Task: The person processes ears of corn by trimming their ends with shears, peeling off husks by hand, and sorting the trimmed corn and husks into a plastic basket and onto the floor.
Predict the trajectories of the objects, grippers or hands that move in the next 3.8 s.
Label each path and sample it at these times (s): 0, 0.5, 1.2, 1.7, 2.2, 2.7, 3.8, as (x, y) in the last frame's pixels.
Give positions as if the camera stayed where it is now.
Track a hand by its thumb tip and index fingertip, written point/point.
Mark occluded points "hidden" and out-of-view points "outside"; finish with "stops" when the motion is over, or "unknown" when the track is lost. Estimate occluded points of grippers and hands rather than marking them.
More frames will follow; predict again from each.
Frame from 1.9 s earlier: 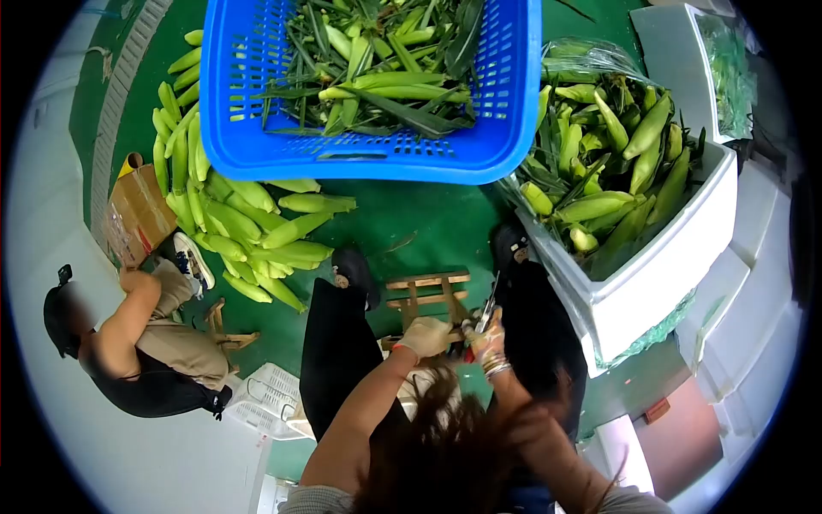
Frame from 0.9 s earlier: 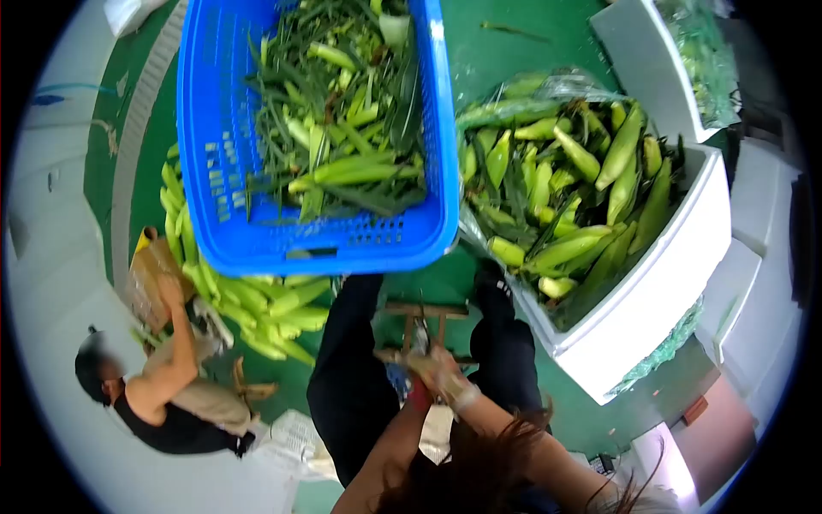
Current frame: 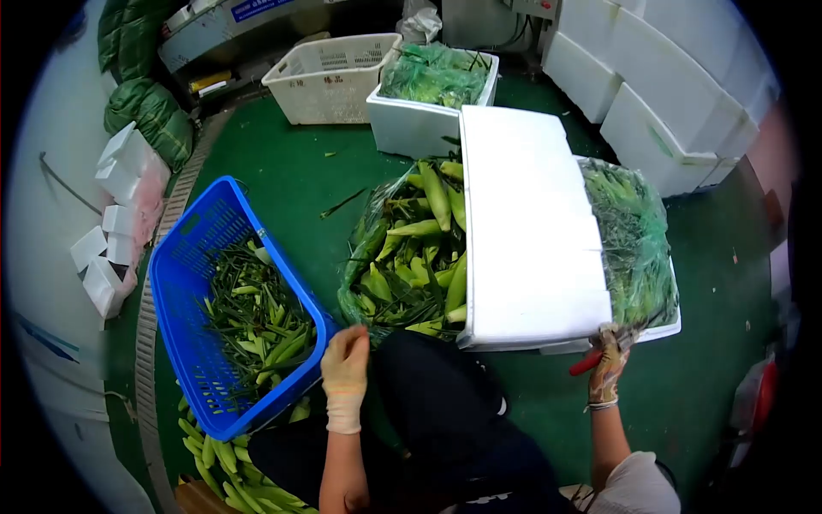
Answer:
red-handled pruning shears: (601, 352) (595, 345) (287, 64) (537, 172) (573, 197) (645, 153) (666, 253)
white foam box: (527, 231) (527, 223) (390, 212) (383, 194) (412, 198) (414, 94) (727, 361)
translucent green plastic bag: (401, 254) (401, 254) (401, 254) (401, 254) (401, 254) (401, 254) (425, 258)
left hand: (363, 339)/(363, 332) (480, 306)/(478, 303) (241, 201)/(263, 187) (268, 205)/(280, 196) (333, 249)/(306, 227) (320, 240)/(291, 210) (387, 330)/(392, 329)
right hand: (605, 330)/(608, 329) (575, 335)/(597, 325) (292, 95)/(309, 83) (514, 168)/(516, 170) (563, 190)/(542, 188) (645, 160)/(616, 138) (650, 249)/(648, 247)

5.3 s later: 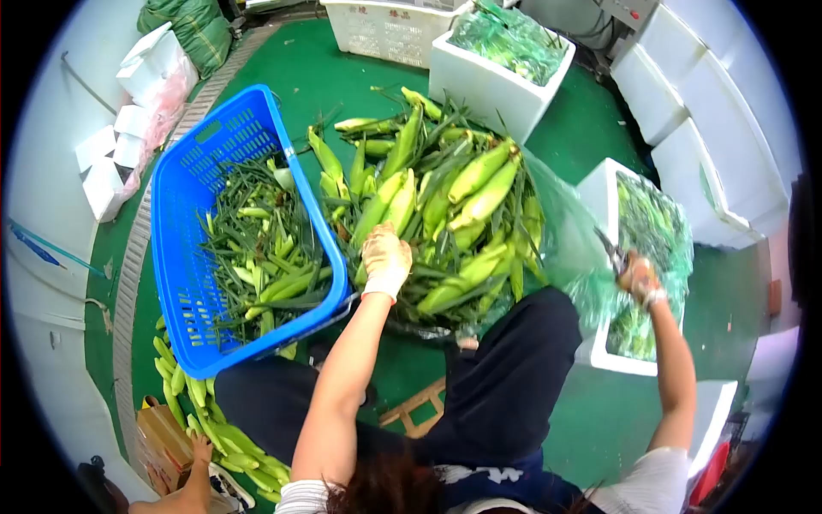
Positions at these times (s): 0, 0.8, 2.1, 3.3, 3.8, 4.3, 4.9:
red-handled pruning shears: (616, 260) (324, 268) (251, 298) (147, 316) (163, 302) (215, 214) (166, 298)
translucent green plastic bag: (572, 244) (531, 201) stops
ear of corn: (396, 212) (250, 282) (199, 332) (156, 390) (142, 384) (142, 429) (193, 421)
left hand: (406, 245)/(393, 230) (253, 320)/(226, 283) (228, 349)/(212, 312) (140, 374)/(168, 344) (130, 372)/(139, 338) (120, 431)/(122, 400) (166, 364)/(204, 365)
right hand: (623, 272)/(626, 266) (311, 301)/(335, 270) (254, 331)/(267, 312) (149, 345)/(154, 320) (152, 328)/(157, 314) (210, 227)/(217, 218) (172, 297)/(171, 284)

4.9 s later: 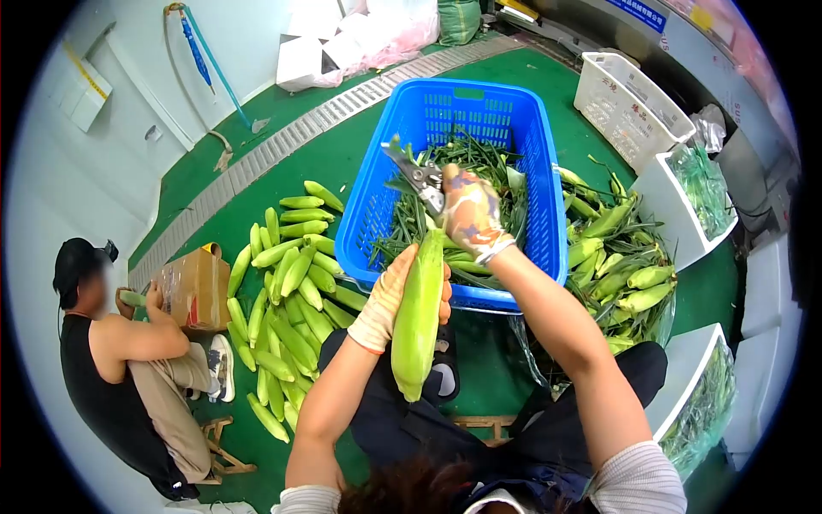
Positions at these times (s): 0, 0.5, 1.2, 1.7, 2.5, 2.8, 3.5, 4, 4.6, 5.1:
red-handled pruning shears: (428, 190) (464, 203) (679, 321) (666, 327) (532, 252) (513, 226) (534, 265) (534, 217) (523, 253) (472, 235)
ear of corn: (419, 315) (371, 303) hidden hidden hidden hidden hidden hidden hidden hidden
ear of corn: (645, 297) (645, 297) (645, 297) (648, 298) (445, 197) (460, 212) (432, 212) (460, 221) (404, 200) (424, 199)
left hand: (409, 243)/(447, 272) (354, 234)/(388, 263) (600, 195)/(604, 176) (643, 315)/(627, 313) (462, 207)/(440, 178) (465, 238)/(442, 203) (452, 205)/(442, 191) (467, 238)/(469, 217) (380, 164)/(384, 170) (375, 181)/(387, 188)
right hand: (438, 195)/(448, 184) (458, 203)/(474, 196) (668, 305)/(662, 309) (672, 308)/(664, 301) (515, 269)/(530, 239) (504, 252)/(510, 223) (515, 296)/(526, 260) (515, 235)/(520, 244) (500, 270)/(505, 264) (449, 245)/(480, 221)

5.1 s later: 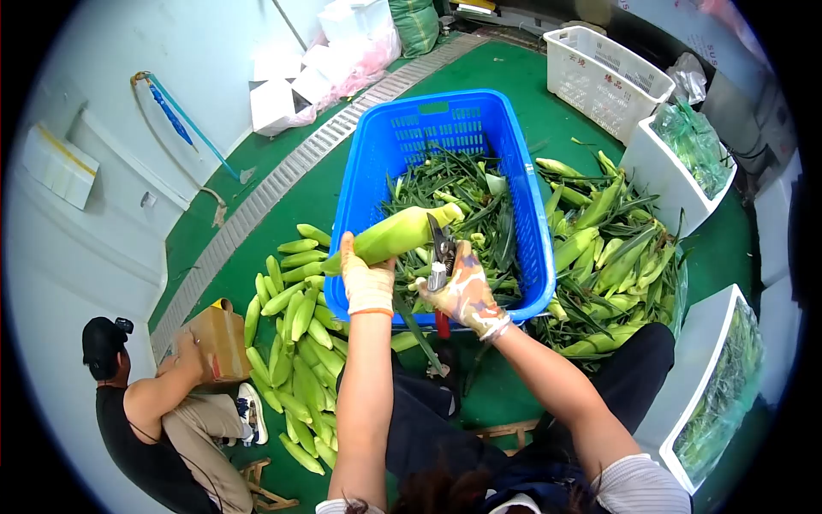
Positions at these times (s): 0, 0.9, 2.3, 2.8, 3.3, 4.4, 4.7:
red-handled pruning shears: (441, 267) (667, 325) (495, 232) (487, 223) (497, 222) (473, 264) (451, 222)
ear of corn: (651, 254) (651, 254) (437, 233) (440, 214) (392, 239) (382, 280) (375, 291)
left hand: (342, 231)/(357, 233) (570, 212)/(572, 199) (429, 276)/(413, 246) (410, 218)/(429, 178) (392, 228)/(402, 224) (380, 297)/(403, 262) (373, 303)/(398, 279)
right hand: (419, 282)/(448, 251) (656, 332)/(653, 319) (492, 257)/(501, 230) (469, 254)/(473, 211) (488, 232)/(496, 227) (461, 294)/(457, 287) (431, 240)/(443, 255)

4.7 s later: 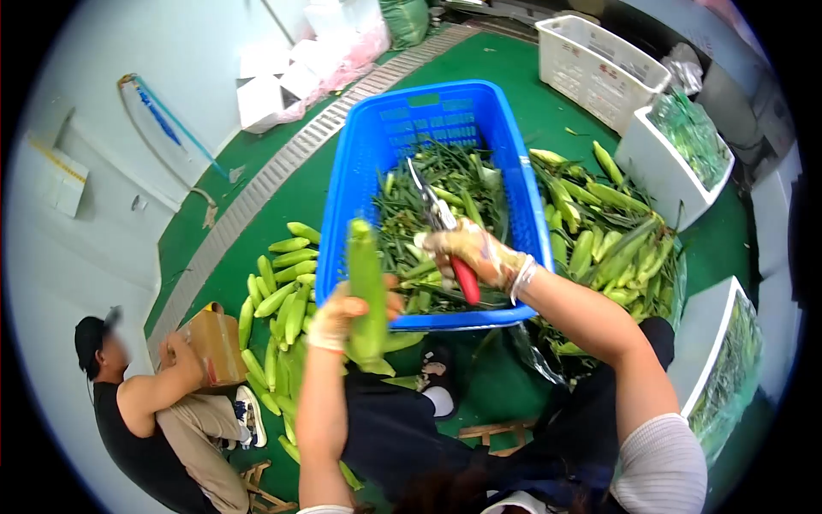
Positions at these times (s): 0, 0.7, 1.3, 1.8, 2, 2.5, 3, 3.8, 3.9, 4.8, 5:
red-handled pruning shears: (443, 221) (686, 306) (631, 309) (483, 274) (453, 260) (460, 214) (461, 221) (443, 271) (457, 265) (454, 239) (514, 291)
ear of corn: (628, 255) (628, 255) (587, 183) (402, 223) (384, 231) (370, 248) (370, 252) (378, 258) (381, 269) (349, 310) hidden
left hand: (362, 309)/(388, 280) (628, 232)/(630, 224) (579, 173)/(573, 166) (311, 227)/(328, 225) (302, 247)/(317, 246) (280, 230)/(310, 225) (269, 222)/(294, 200) (400, 257)/(383, 234) (402, 271)/(384, 242) (370, 289)/(372, 282) (301, 307)/(293, 306)
right hand: (422, 241)/(435, 256) (674, 310)/(668, 302) (616, 328)/(617, 311) (460, 293)/(488, 264) (433, 285)/(453, 244) (436, 238)/(439, 228) (451, 247)/(450, 241) (431, 306)/(445, 267) (446, 299)/(453, 261) (439, 271)/(457, 271) (495, 317)/(512, 294)

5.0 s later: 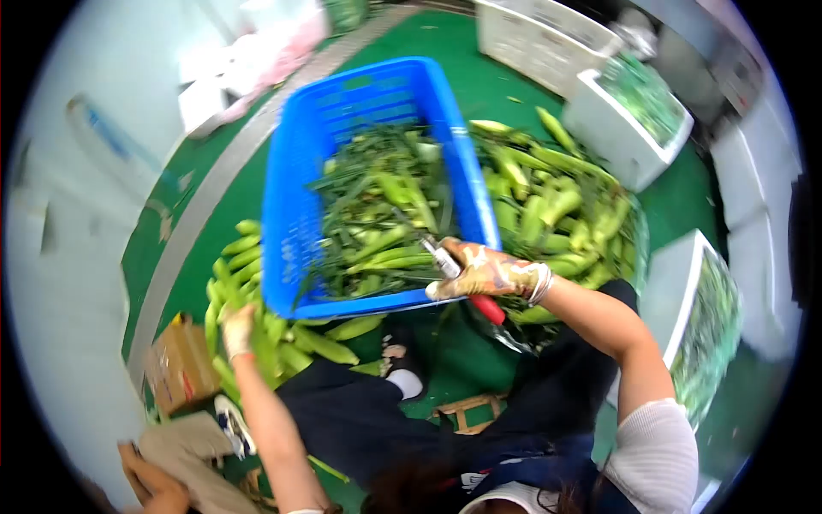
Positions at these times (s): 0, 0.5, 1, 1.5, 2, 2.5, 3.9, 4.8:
red-handled pruning shears: (450, 267) (661, 263) (633, 243) (550, 198) (524, 210) (514, 227) (529, 217) (509, 228)
ear of corn: hidden (596, 253) (583, 210) (507, 210) (476, 217) (485, 211) (492, 219) (481, 241)
left hand: (253, 307)/(247, 307) (603, 230)/(593, 224) (574, 234)/(561, 263) (506, 264)/(498, 285) (474, 269)/(457, 282) (488, 270)/(469, 240) (483, 266)/(481, 258) (185, 361)/(178, 362)
right hand: (431, 296)/(450, 270) (648, 261)/(645, 250) (631, 241)/(619, 228) (546, 197)/(526, 185) (524, 204)/(506, 199) (492, 216)/(484, 218) (524, 207)/(505, 202) (501, 228)/(484, 224)

